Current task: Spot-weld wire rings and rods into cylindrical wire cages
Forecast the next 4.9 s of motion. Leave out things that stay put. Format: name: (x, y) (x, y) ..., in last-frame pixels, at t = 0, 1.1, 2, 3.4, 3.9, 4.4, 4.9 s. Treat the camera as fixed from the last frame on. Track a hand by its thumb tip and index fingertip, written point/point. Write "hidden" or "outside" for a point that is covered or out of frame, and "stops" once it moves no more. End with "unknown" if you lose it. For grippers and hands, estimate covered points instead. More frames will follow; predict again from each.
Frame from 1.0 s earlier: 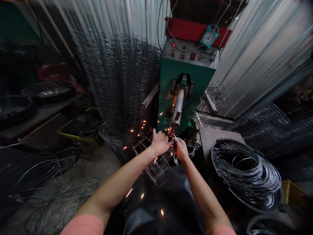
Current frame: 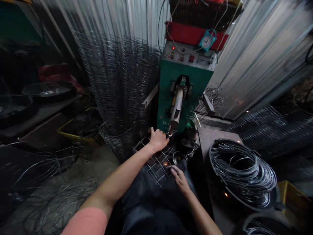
round wire cage: (153, 161) hidden (150, 166) (147, 172) (146, 176) (149, 167) (150, 160)
right hand: (171, 170)/(166, 170) outside (241, 207)/(238, 206) (175, 155)/(174, 161) (173, 153)/(172, 160) (174, 143)/(173, 147) (173, 136)/(172, 139)

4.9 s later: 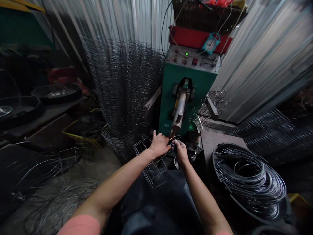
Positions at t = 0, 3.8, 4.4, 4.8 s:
round wire cage: hidden hidden (110, 119) (153, 167)
left hand: (171, 145)/(169, 143) (129, 132)/(126, 124) (90, 122)/(89, 124) (130, 143)/(130, 144)

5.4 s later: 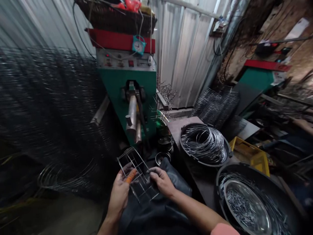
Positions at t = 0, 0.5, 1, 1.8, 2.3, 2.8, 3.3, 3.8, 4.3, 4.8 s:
round wire cage: (138, 175) (145, 171) (142, 170) (124, 168) (125, 163) (126, 158) (128, 157) (128, 158) (129, 153) (130, 154)
bent wire handle loop: hidden hidden (206, 129) (155, 147) (152, 145) (151, 144) (151, 141) (151, 140) (153, 138) (147, 138)
left hand: (136, 170)/(132, 164) (146, 168)/(143, 165) (143, 169)/(140, 165) (123, 160)/(124, 159) (124, 154)/(124, 155) (127, 150)/(126, 151) (128, 148)/(128, 149) (129, 146)/(127, 148) stops
right hand: (150, 172)/(146, 174) (207, 127)/(208, 127) (210, 124)/(211, 125) (166, 141)/(167, 141) (158, 140)/(159, 140) (157, 138)/(157, 140) (156, 137)/(156, 138) (155, 136)/(155, 137) (165, 147)/(164, 145) (153, 139)/(153, 140)

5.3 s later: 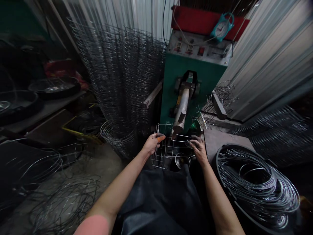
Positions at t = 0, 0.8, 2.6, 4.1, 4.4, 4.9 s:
round wire cage: (162, 147) (162, 149) (163, 170) (164, 154) stops
bent wire handle loop: (184, 139) (184, 141) (195, 163) (182, 145) (183, 145) (183, 142)
left hand: (167, 137)/(164, 137) (166, 138)/(162, 138) (143, 178)/(147, 163) (165, 145)/(160, 141) stops
right hand: (190, 143)/(188, 143) (190, 144)/(188, 144) (172, 202)/(171, 203) (181, 139)/(181, 141) (182, 140)/(182, 139) (182, 143)/(185, 144)

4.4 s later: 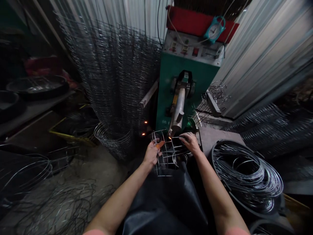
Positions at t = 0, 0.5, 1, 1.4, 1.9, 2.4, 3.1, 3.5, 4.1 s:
round wire cage: (164, 153) (164, 151) (164, 145) (164, 145) (165, 147) (163, 148) (164, 151) (156, 161) (166, 219)
bent wire handle loop: (181, 142) (181, 140) (179, 134) (179, 134) (181, 135) (181, 137) (183, 142) (185, 147) (179, 136)
left hand: (165, 142)/(159, 140) (165, 141)/(159, 138) (163, 136)/(158, 134) (164, 134)/(159, 133) (165, 134)/(159, 133) (165, 137)/(159, 135) (166, 141)/(161, 137) (141, 150)/(142, 144) (161, 145)/(164, 132)
right hand: (180, 138)/(180, 137) (181, 140)/(183, 142) (179, 136)/(181, 138) (179, 135)/(181, 137) (179, 136)/(181, 138) (180, 139)/(182, 141) (187, 146)/(188, 137) (195, 155)/(195, 153) (205, 148)/(198, 140)

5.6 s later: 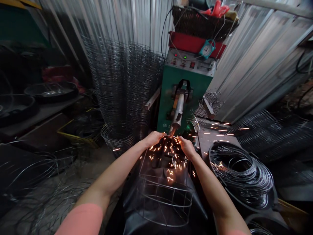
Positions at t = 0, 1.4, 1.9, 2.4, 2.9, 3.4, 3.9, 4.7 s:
round wire cage: (165, 196) hidden (165, 168) (169, 164) (166, 165) (162, 167) stops
bent wire handle loop: (171, 137) hidden (168, 136) (171, 140) (171, 149) (170, 151) (173, 158) (173, 156)
dark metal pliers: hidden (220, 209) (215, 194) (204, 189) (191, 181) (172, 166) (178, 170) (225, 210)
right hand: (179, 141)/(176, 140) (219, 209)/(224, 206) (211, 188)/(213, 193) unknown

